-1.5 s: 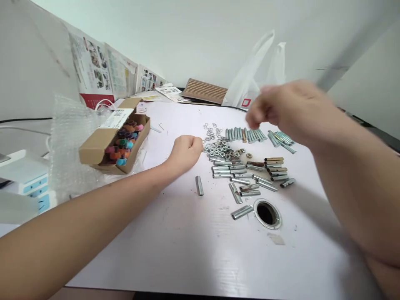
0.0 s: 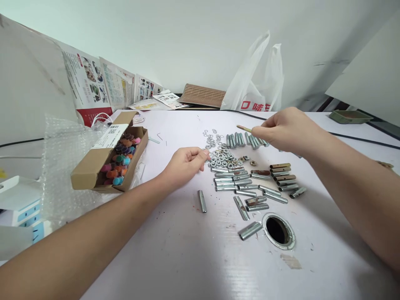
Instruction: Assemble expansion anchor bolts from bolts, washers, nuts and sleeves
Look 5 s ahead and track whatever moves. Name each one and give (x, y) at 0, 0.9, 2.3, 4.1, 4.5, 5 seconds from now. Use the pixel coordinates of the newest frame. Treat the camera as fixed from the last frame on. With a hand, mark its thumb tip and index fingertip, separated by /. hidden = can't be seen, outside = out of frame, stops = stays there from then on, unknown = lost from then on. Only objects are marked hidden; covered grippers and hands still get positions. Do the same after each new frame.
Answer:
gold threaded anchor bolt: (246, 129) (205, 157) (207, 163) stops
gold expansion sleeve: hidden hidden hidden (337, 236) (227, 139) (209, 143)
bunch of gold expansion sleeves: (280, 168) (280, 168) (280, 168) (367, 251) (235, 139) (215, 144)
left hand: (211, 150)/(210, 162) (208, 163)/(200, 170) (211, 170)/(204, 176) (211, 172)/(204, 179) stops
right hand: (253, 134)/(263, 142) (232, 154)/(235, 156) (287, 169)/(279, 162) (346, 204)/(333, 196) (227, 143)/(235, 156) (208, 148)/(214, 154)

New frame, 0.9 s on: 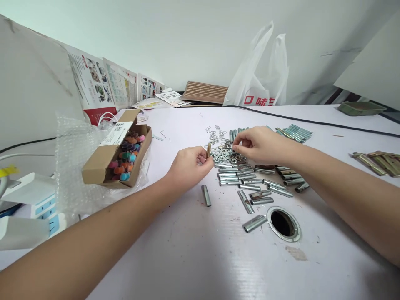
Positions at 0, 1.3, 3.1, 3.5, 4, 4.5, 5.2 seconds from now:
gold threaded anchor bolt: (208, 152) (210, 158) stops
gold expansion sleeve: hidden hidden (345, 226) (231, 132) (213, 138) (212, 159) (210, 159)
bunch of gold expansion sleeves: (285, 163) (285, 163) (376, 240) (239, 132) (218, 137) (229, 137) (236, 136)
left hand: (212, 158)/(204, 165) (215, 165)/(208, 171) (215, 167)/(208, 174) (215, 168)/(208, 174) (215, 167)/(207, 174) (215, 169)/(206, 174) (213, 169)/(213, 172)
right hand: (236, 148)/(239, 151) (292, 162)/(284, 156) (354, 194)/(341, 187) (230, 136)/(239, 149) (211, 142)/(217, 148) (218, 137)/(220, 141) (225, 145)/(235, 145)

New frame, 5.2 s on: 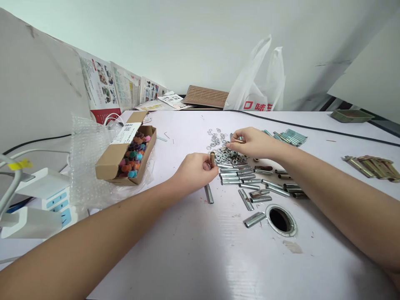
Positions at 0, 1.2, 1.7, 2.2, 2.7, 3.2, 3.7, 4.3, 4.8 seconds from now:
bunch of gold expansion sleeves: (238, 138) hidden hidden (224, 145) (223, 149) (223, 153) (220, 158) (220, 154) (223, 151)
small flat metal washer: hidden hidden (225, 145) (211, 156) (212, 161) hidden hidden hidden hidden
left hand: (216, 169)/(215, 172) (216, 166)/(210, 173) (217, 167)/(211, 173) (217, 168)/(209, 177) (218, 168)/(213, 163) (190, 142)/(192, 140) (190, 135)/(187, 142) (195, 140)/(197, 144) (218, 170)/(218, 170)
right hand: (226, 146)/(235, 147) (231, 143)/(239, 143) (226, 148)/(229, 147) (209, 157)/(222, 160) (220, 139)/(240, 146) (207, 164)/(216, 167) (201, 171)/(228, 165) (201, 164)/(223, 164) (206, 153)/(211, 153)

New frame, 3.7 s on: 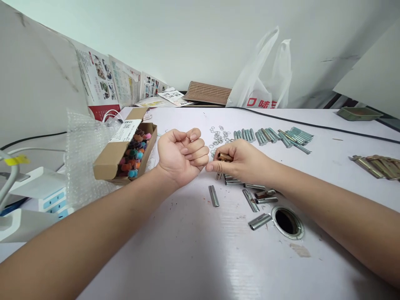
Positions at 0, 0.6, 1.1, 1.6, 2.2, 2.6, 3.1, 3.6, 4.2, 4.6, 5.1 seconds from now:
bunch of gold expansion sleeves: (225, 157) (224, 153) (227, 150) (263, 143) (259, 146) (260, 134) (257, 144) (236, 148) (235, 148) (234, 150) (232, 149)
small hex nut: hidden hidden hidden hidden hidden hidden (246, 152) (218, 151) (217, 155) hidden hidden
left hand: (193, 133)/(190, 141) (199, 138)/(200, 142) (222, 170)/(222, 169) (223, 171)/(218, 169) stops
right hand: (205, 171)/(233, 165) (204, 163)/(227, 164) (210, 152)/(215, 152) (254, 153)/(257, 149) (252, 157)/(249, 154) (252, 146)/(254, 147) (250, 155)/(247, 153) (225, 157)/(220, 154) (220, 160)/(220, 152) stops

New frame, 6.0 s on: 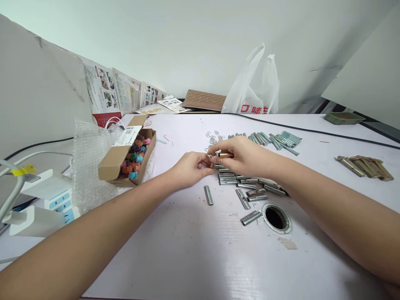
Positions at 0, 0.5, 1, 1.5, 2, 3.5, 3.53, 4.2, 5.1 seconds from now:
bunch of gold expansion sleeves: (226, 155) (223, 153) (224, 156) (230, 152) (239, 154) (236, 165) (236, 164) (240, 159) (237, 170)
small hex nut: (212, 155) (213, 155) (215, 156) (216, 156) (222, 154) (216, 160) stops
left hand: (215, 171)/(214, 170) (215, 171)/(210, 172) (216, 171)/(211, 171) (214, 169)/(213, 171) (204, 153)/(207, 162) (205, 148)/(195, 169) (205, 148)/(195, 169) (203, 148)/(196, 170) (203, 145)/(196, 168)
right hand: (218, 160)/(211, 161) (210, 159)/(222, 160) (215, 159)/(215, 157) (223, 158)/(219, 157) (222, 158)/(222, 154) (223, 164)/(216, 158) (223, 165)/(217, 158) (221, 160)/(221, 158) (221, 175)/(225, 169)

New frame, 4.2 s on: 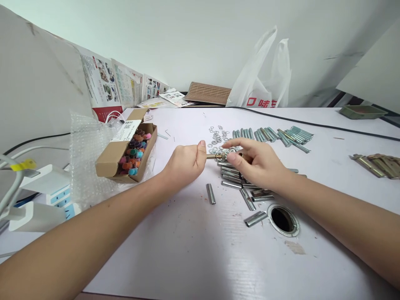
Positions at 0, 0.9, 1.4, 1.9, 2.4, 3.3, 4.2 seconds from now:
gold threaded anchor bolt: (211, 156) (211, 157) (213, 159) (211, 158) (210, 157) (219, 150) (294, 139)
gold expansion sleeve: (209, 156) (209, 157) (213, 159) (210, 158) (210, 157) (219, 150) (293, 139)
bunch of gold expansion sleeves: (246, 157) (243, 168) (250, 165) (241, 166) (244, 167) (253, 154) (355, 117)
small flat metal washer: (216, 156) (216, 157) (220, 160) (217, 158) (216, 157) (230, 152) hidden
small hex nut: (219, 156) (219, 156) (226, 160) (220, 158) (222, 157) (232, 152) hidden
left hand: (206, 144)/(198, 167) (205, 141)/(198, 165) (207, 144)/(199, 167) (206, 143)/(199, 166) (205, 143)/(199, 166) (209, 146)/(207, 160) (210, 149)/(214, 135)
right hand: (225, 157)/(225, 155) (225, 173)/(229, 167) (227, 169)/(226, 168) (223, 163)/(225, 160) (221, 165)/(229, 166) (232, 153)/(245, 164) (332, 124)/(368, 140)

